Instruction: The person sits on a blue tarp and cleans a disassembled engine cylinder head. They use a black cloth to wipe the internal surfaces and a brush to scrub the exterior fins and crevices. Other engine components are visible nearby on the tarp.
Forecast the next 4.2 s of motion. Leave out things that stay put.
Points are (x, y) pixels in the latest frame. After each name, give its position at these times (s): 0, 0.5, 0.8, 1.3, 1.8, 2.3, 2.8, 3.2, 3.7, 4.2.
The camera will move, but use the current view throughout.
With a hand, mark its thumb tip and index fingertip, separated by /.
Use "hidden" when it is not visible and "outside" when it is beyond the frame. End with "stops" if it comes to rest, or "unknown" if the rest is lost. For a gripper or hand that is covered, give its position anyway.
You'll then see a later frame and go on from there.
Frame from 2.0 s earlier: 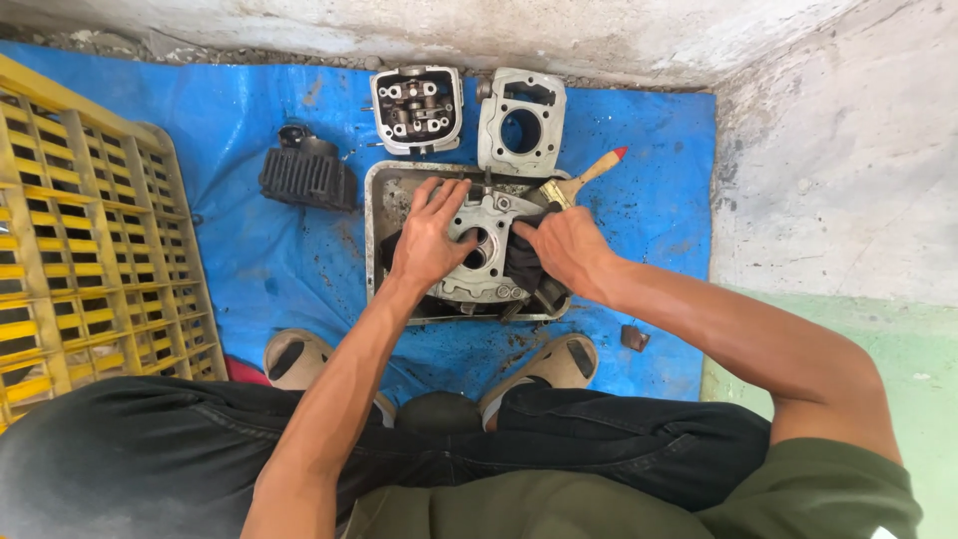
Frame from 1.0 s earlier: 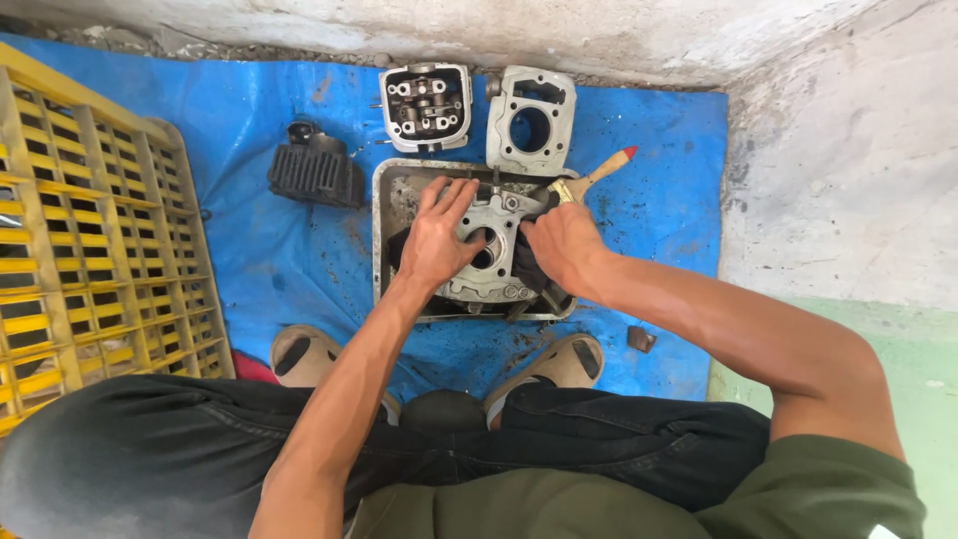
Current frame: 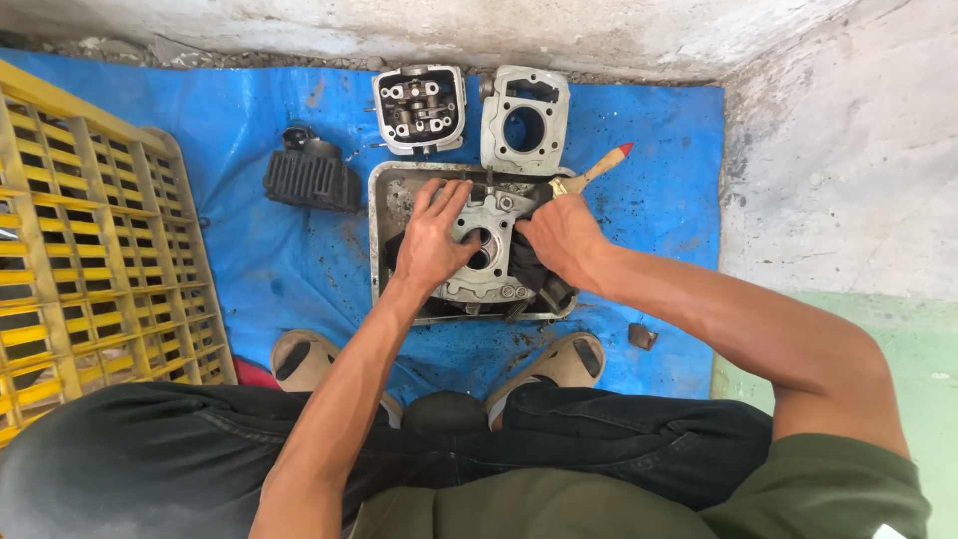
right hand: (553, 239)/(536, 228) (548, 237)/(517, 219) (547, 236)/(533, 229) (544, 241)/(531, 240) (546, 255)/(523, 244) (555, 241)/(516, 233) (552, 242)/(514, 229) (555, 247)/(512, 234) (551, 269)/(511, 249) (552, 281)/(516, 255)

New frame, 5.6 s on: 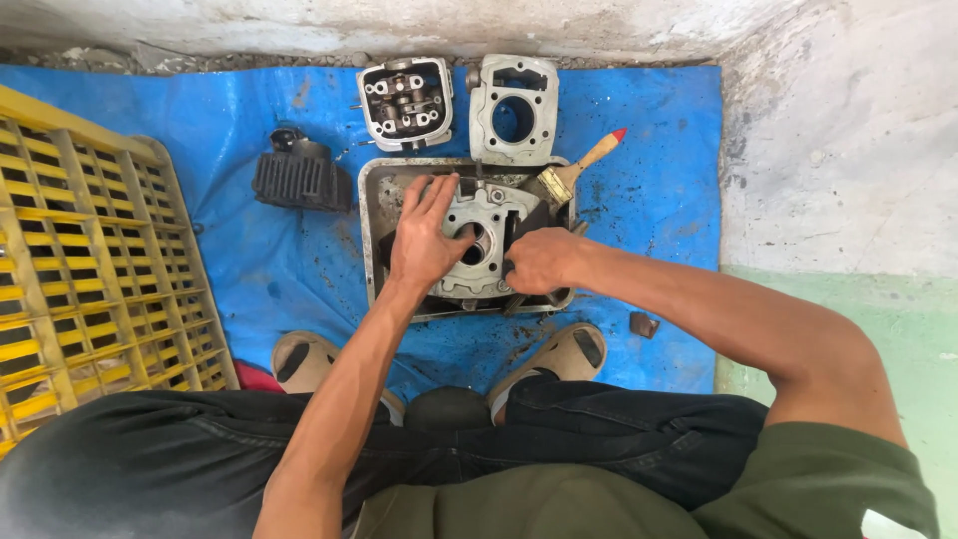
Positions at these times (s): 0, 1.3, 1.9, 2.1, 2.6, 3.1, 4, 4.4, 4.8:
black cloth: (533, 226) (547, 225) (546, 235) (538, 214) (582, 247) (571, 271) stops
wooden paintbrush with red tip: (578, 166) (578, 166) (578, 166) (578, 166) (578, 166) (578, 166) (533, 171) (525, 121) (507, 147)
left hand: (470, 230)/(455, 175) (471, 230)/(456, 177) (476, 231)/(454, 173) (468, 225)/(456, 174) (472, 217)/(423, 161) (468, 213)/(419, 167) (409, 183)/(409, 188) (401, 186)/(425, 188) (387, 178)/(421, 180)
right hand: (513, 279)/(523, 272) (527, 290)/(522, 255) (554, 277)/(531, 268) (551, 260)/(525, 243) (575, 262)/(572, 237) (588, 216)/(592, 198) (533, 173)/(537, 156) (488, 153)/(495, 133) (496, 148)/(504, 129)

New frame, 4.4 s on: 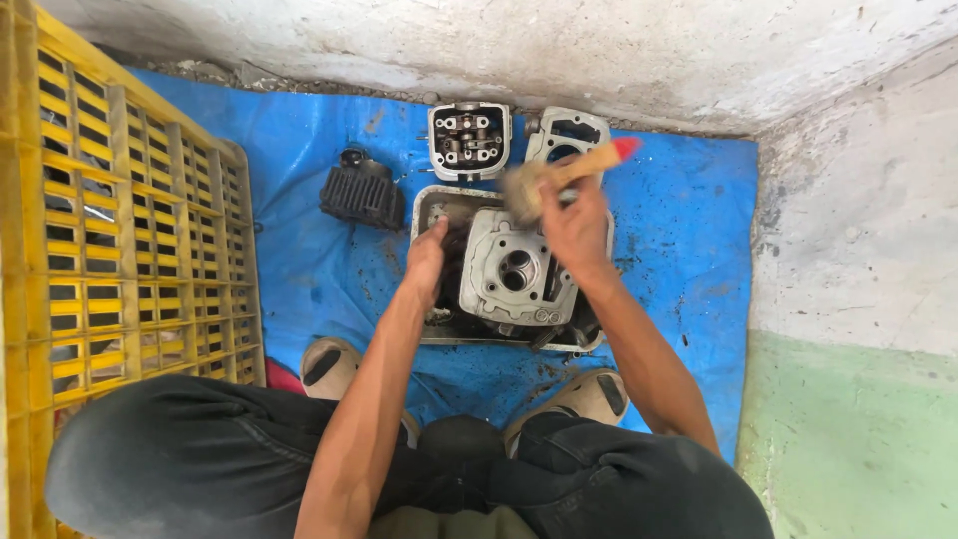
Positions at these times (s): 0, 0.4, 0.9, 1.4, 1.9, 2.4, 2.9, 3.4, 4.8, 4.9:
wooden paintbrush with red tip: (563, 174) (542, 195) (503, 295) (498, 345) (577, 218) (609, 200) (567, 196) (603, 202) (647, 258) (628, 273)
left hand: (443, 219)/(465, 224) (432, 210)/(462, 216) (470, 220)/(470, 209) (476, 222)/(477, 207) (477, 224)/(476, 203) (476, 236)/(477, 203) stops
right hand: (525, 198)/(534, 182) (532, 195)/(543, 179) (498, 292)/(488, 271) (495, 345)/(476, 333) (549, 222)/(560, 205) (574, 203)/(586, 187) (543, 215)/(541, 202) (575, 219)/(582, 199) (617, 257)/(632, 246) (612, 272)/(622, 261)

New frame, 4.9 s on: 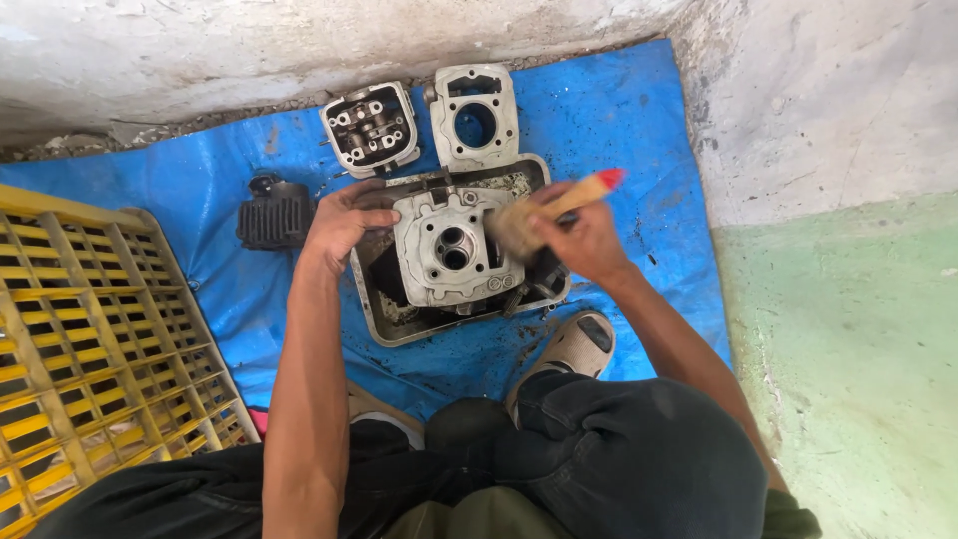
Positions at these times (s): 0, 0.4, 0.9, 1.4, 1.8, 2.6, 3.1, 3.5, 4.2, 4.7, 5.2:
finned metal cylinder head: (457, 247) (453, 248) (460, 248) (460, 252) (462, 251) (465, 247) (466, 248) (470, 245) (458, 255) (448, 219) (461, 226)
wooden paintbrush with red tip: (551, 210) (587, 208) (567, 240) (576, 241) (588, 192) (520, 140) (563, 188) (558, 210) (543, 235) (539, 233) (544, 239)
left hand: (395, 218)/(385, 183) (394, 220)/(386, 182) (425, 216)/(416, 160) (448, 230)/(432, 176) (416, 174)/(407, 186) (385, 164)/(405, 168) (404, 172)/(404, 175) (406, 190)/(389, 202) (410, 188)/(407, 206) (361, 196)/(380, 187) (405, 219)/(398, 201)
right hand: (539, 214)/(545, 199) (560, 221)/(566, 208) (551, 247)/(557, 230) (554, 245)/(563, 232) (556, 197)/(562, 183) (494, 153)/(493, 141) (558, 187)/(557, 179) (541, 205)/(543, 197) (513, 237)/(513, 228) (504, 255)/(508, 229) (511, 263)/(519, 231)

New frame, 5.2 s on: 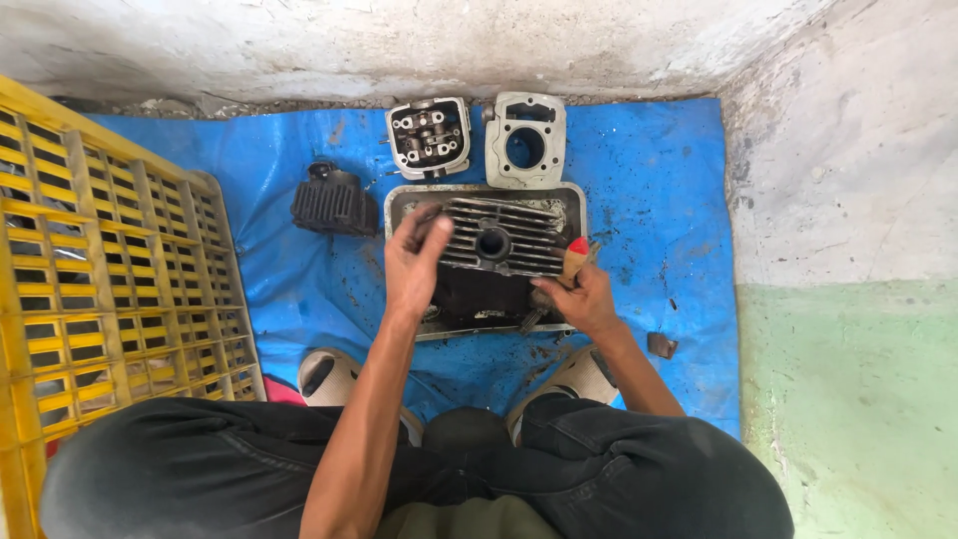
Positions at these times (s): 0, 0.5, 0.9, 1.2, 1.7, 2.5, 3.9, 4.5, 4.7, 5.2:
finned metal cylinder head: (495, 240) (489, 258) (462, 238) (467, 240) (469, 236) (468, 231) (475, 232) (474, 231) (484, 228) (492, 248)
wooden paintbrush with red tip: (572, 266) (566, 274) (620, 241) (564, 211) (598, 208) (575, 245) (598, 151) (567, 190) (588, 215) (572, 268)
left hand: (447, 223)/(442, 206) (492, 288)/(436, 235) (451, 256)/(411, 225) (460, 255)/(418, 221) (462, 255)/(416, 219) (460, 249)/(419, 214) (467, 256)/(421, 209) (430, 224)/(426, 220) (442, 183)/(443, 198) (503, 159)/(488, 178)
right hand: (536, 284)/(549, 255) (542, 289)/(553, 255) (585, 258)/(587, 234) (545, 222)/(560, 195) (562, 223)/(570, 197) (568, 251)/(581, 236) (565, 166)/(577, 142) (568, 184)/(561, 173) (587, 209)/(577, 200) (585, 266)/(568, 255)

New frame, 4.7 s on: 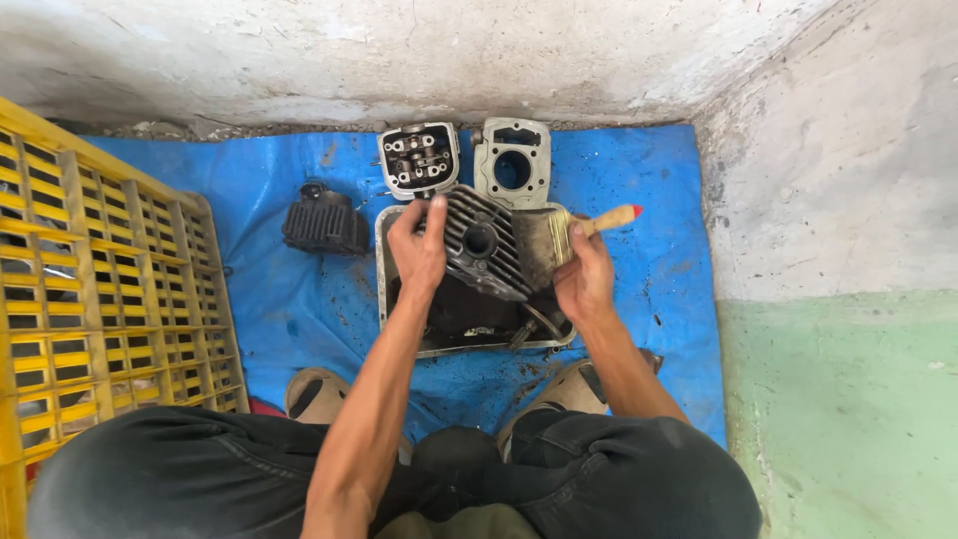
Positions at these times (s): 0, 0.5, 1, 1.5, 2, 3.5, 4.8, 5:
finned metal cylinder head: (479, 243) (487, 262) (482, 260) stops
wooden paintbrush with red tip: (578, 231) (564, 281) (599, 246) (578, 317) (552, 346) (517, 235) (587, 308) (568, 346)
left hand: (440, 199)/(440, 215) (498, 178)/(484, 195) (493, 193)/(484, 193) (484, 192)/(481, 190) (481, 186)/(474, 193) (466, 161)/(482, 193) (454, 158)/(475, 196) (453, 158)/(474, 196)
right hand: (577, 225)/(568, 217) (576, 279)/(559, 269) (563, 271)/(569, 249) (552, 312)/(567, 306) (533, 339)/(536, 327) (514, 227)/(508, 204) (568, 314)/(555, 300) (554, 344)/(545, 328)

